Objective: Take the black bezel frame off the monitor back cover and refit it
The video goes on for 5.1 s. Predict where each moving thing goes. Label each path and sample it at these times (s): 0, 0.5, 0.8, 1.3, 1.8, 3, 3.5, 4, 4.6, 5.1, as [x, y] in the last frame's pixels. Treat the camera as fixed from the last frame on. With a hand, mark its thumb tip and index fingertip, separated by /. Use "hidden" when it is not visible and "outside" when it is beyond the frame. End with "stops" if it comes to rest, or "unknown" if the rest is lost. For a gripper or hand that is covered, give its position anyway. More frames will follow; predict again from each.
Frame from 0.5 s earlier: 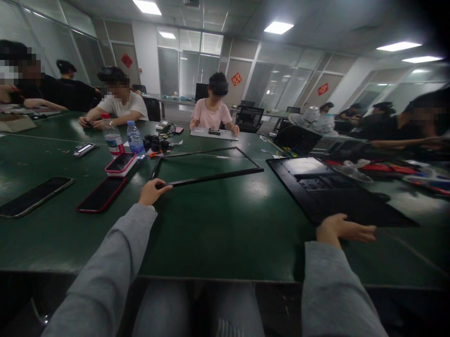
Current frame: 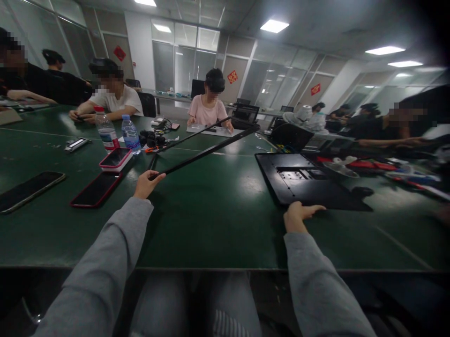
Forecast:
black monitor bezel frame: [202, 146] [204, 138] [201, 146] [197, 160] [194, 163] stops
black monitor back cover: [302, 179] [229, 170] [195, 166] stops
left hand: [165, 175]/[158, 175] [162, 173]/[154, 173] [162, 176]/[155, 174] [163, 182]/[156, 178] [164, 186]/[158, 184] [144, 175]/[140, 172] stops

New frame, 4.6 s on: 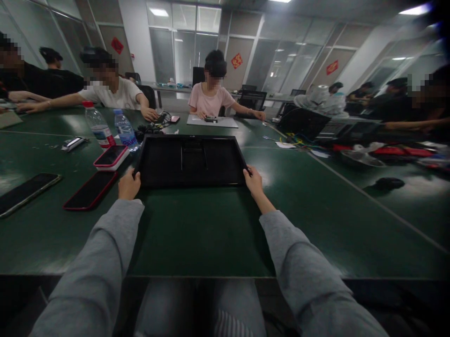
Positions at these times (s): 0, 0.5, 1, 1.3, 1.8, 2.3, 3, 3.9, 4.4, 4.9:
left hand: [139, 173]/[135, 169] [141, 174]/[136, 170] [140, 174]/[136, 170] [140, 174]/[136, 171] [142, 174]/[137, 170] [141, 173]/[137, 172] [142, 173]/[136, 173] [140, 172]/[136, 174] [147, 171]/[138, 163] [167, 177]/[160, 167]
right hand: [245, 168]/[245, 165] [245, 168]/[246, 165] [245, 168]/[245, 165] [245, 168]/[245, 165] [244, 168]/[245, 165] [246, 168]/[246, 165] [244, 168]/[245, 166] [245, 169]/[246, 167] [243, 172]/[247, 162] [224, 174]/[226, 164]

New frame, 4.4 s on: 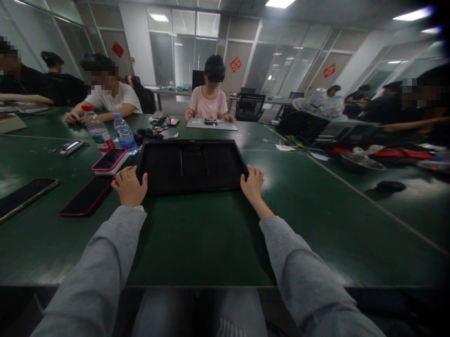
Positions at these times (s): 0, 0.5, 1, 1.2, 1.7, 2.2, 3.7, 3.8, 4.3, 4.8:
left hand: [146, 176]/[137, 168] [166, 182]/[159, 171] [146, 174]/[142, 169] [139, 174]/[134, 170] [140, 174]/[137, 173] stops
right hand: [243, 175]/[247, 166] [224, 178]/[226, 167] [233, 174]/[235, 167] [245, 172]/[248, 167] [247, 173]/[246, 169] [247, 173]/[246, 169] [247, 173]/[247, 169] [248, 173]/[247, 169] [236, 175]/[241, 166] [221, 181]/[223, 169]

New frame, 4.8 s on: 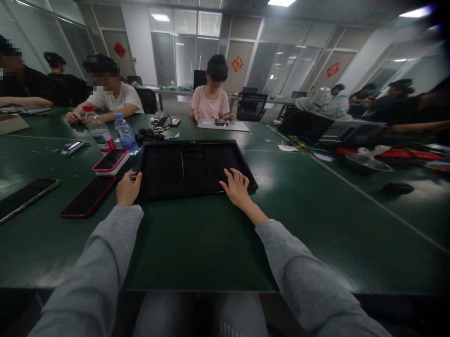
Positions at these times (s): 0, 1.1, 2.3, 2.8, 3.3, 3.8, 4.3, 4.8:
black monitor bezel frame: [193, 168] [193, 167] [298, 168] [289, 160] [278, 151] [266, 140] [204, 155] [201, 152]
black monitor back cover: [194, 168] [193, 169] [298, 171] [316, 175] [339, 181] stops
left hand: [141, 174]/[137, 174] [129, 173]/[131, 170] [133, 175]/[131, 172] [135, 175]/[133, 173] [136, 175]/[135, 173] [139, 173]/[138, 172] [145, 168]/[148, 176] [149, 170]/[151, 176]
right hand: [223, 182]/[226, 170] [244, 181]/[249, 172] [327, 188]/[350, 185] unknown

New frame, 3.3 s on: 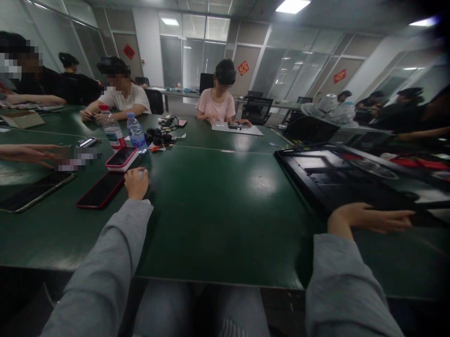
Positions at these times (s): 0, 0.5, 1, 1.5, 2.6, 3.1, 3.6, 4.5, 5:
black monitor bezel frame: [283, 154] [272, 143] [212, 155] [208, 152] [208, 152] [207, 152] [205, 151] [204, 167] [207, 149]
left hand: [146, 172]/[144, 170] [148, 170]/[147, 169] [155, 165]/[157, 173] [158, 167]/[159, 174] [159, 167]/[159, 174] [158, 167]/[159, 174] [151, 167]/[154, 172] [154, 173]/[153, 177] [146, 166]/[142, 163]

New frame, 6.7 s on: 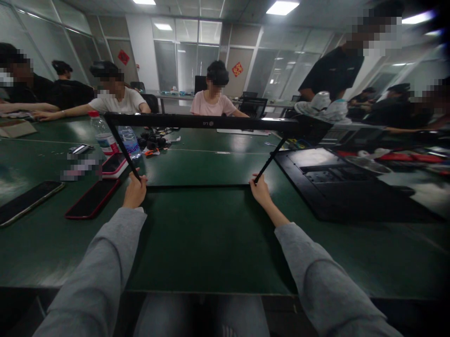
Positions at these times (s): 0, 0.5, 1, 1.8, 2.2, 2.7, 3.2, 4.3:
black monitor bezel frame: [199, 154] [199, 154] [199, 154] [198, 152] [195, 161] [198, 173] stops
left hand: [145, 177]/[139, 170] [153, 182]/[139, 169] [156, 183]/[139, 169] [143, 175]/[135, 168] [143, 176]/[140, 173] [147, 183]/[145, 182] [148, 184]/[146, 182] [160, 185]/[158, 180]

